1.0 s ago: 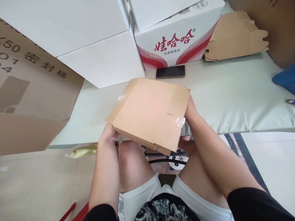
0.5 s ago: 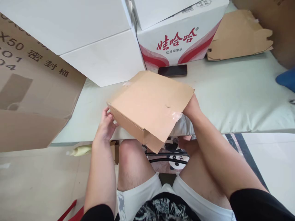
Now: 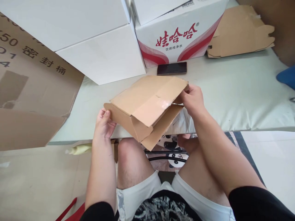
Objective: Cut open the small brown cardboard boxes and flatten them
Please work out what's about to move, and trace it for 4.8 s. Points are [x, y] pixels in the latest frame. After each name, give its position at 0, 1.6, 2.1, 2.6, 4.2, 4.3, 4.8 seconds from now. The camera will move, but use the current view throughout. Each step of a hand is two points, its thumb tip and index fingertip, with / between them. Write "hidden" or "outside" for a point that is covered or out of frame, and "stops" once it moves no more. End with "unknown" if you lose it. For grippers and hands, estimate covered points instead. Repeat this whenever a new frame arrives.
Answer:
small brown cardboard box: [145, 109] [140, 109] [141, 110] [147, 120] [253, 2] [236, 31] [236, 31]
left hand: [111, 112]/[110, 110] [120, 117]/[109, 111] unknown
right hand: [176, 89]/[174, 91] [176, 108]/[174, 107] [180, 98]/[177, 94] [160, 113]/[158, 103] [207, 54]/[207, 59] [196, 79]/[200, 77] [128, 86]/[129, 83]

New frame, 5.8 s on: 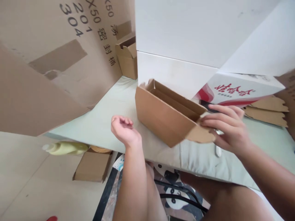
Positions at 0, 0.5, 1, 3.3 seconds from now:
small brown cardboard box: [170, 115] [186, 126] [183, 128] hidden
white utility knife: [218, 150] [218, 150] hidden [220, 125]
left hand: [118, 117]/[122, 123] [184, 114]/[190, 112] [192, 114]/[182, 111] unknown
right hand: [207, 125]/[200, 128] [240, 140]/[234, 130] [229, 138]/[249, 132] [230, 133]/[224, 130]

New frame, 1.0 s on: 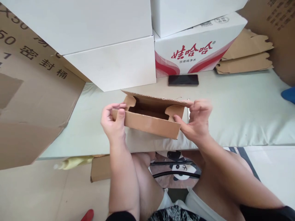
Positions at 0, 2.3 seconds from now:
right hand: [175, 115]/[184, 105] [192, 106]/[188, 103]

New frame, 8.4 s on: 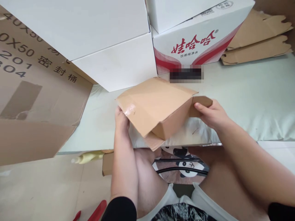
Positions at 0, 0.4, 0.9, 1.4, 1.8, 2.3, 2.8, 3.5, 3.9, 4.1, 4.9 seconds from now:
small brown cardboard box: [157, 110] [162, 98] [163, 98] [160, 115] [153, 84] outside [260, 12] stops
small brown cardboard box: hidden hidden hidden hidden [77, 82] [77, 82] [77, 82] [77, 82] [93, 89] [120, 104] [147, 125]
left hand: [130, 101]/[129, 104] [146, 111]/[143, 107] [159, 110]/[152, 106] [141, 104]/[136, 104] [126, 100]/[126, 99] [140, 103]/[140, 107] [137, 104]/[138, 109] [87, 118]/[94, 121] [64, 133]/[72, 136] [63, 138]/[68, 139] [116, 112]/[112, 105]
right hand: [194, 104]/[189, 104] [194, 96]/[192, 96] [190, 95]/[193, 90] [184, 111]/[183, 102] [190, 108]/[181, 98] outside [220, 88]/[230, 84] [75, 104]/[68, 100] [90, 98]/[93, 100] [119, 108]/[117, 111] [167, 140]/[163, 133]

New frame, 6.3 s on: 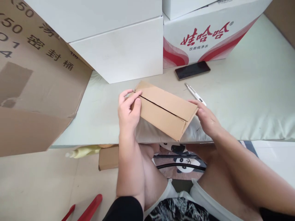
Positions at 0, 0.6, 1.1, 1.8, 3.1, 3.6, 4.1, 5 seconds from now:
small brown cardboard box: [164, 112] [170, 96] [163, 89] hidden [141, 92] [137, 84] [144, 87] [157, 91]
white utility knife: [195, 95] [195, 95] [195, 95] [198, 87] [193, 93] [191, 106] [189, 101] hidden
left hand: [139, 98]/[141, 93] [136, 99]/[149, 108] [136, 103]/[147, 101] unknown
right hand: [194, 110]/[184, 103] [188, 117]/[176, 105] [197, 105]/[178, 105] [200, 95]/[202, 84] [195, 104]/[187, 95] [192, 110]/[181, 102] [198, 104]/[191, 95] [202, 106]/[190, 101]

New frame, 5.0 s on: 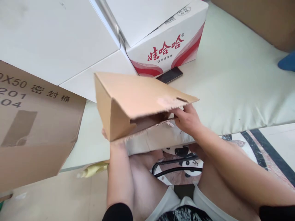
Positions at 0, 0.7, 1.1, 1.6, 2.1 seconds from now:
small brown cardboard box: [138, 104] [141, 114] [136, 109] [144, 115] [145, 124]
left hand: [107, 118]/[114, 108] [131, 132]/[128, 125] [118, 120]/[105, 114] [110, 119]/[113, 115] [120, 118]/[116, 115]
right hand: [175, 112]/[163, 110] [165, 119]/[150, 123] [166, 123]/[150, 124] [179, 101]/[178, 94] [173, 116]/[170, 108]

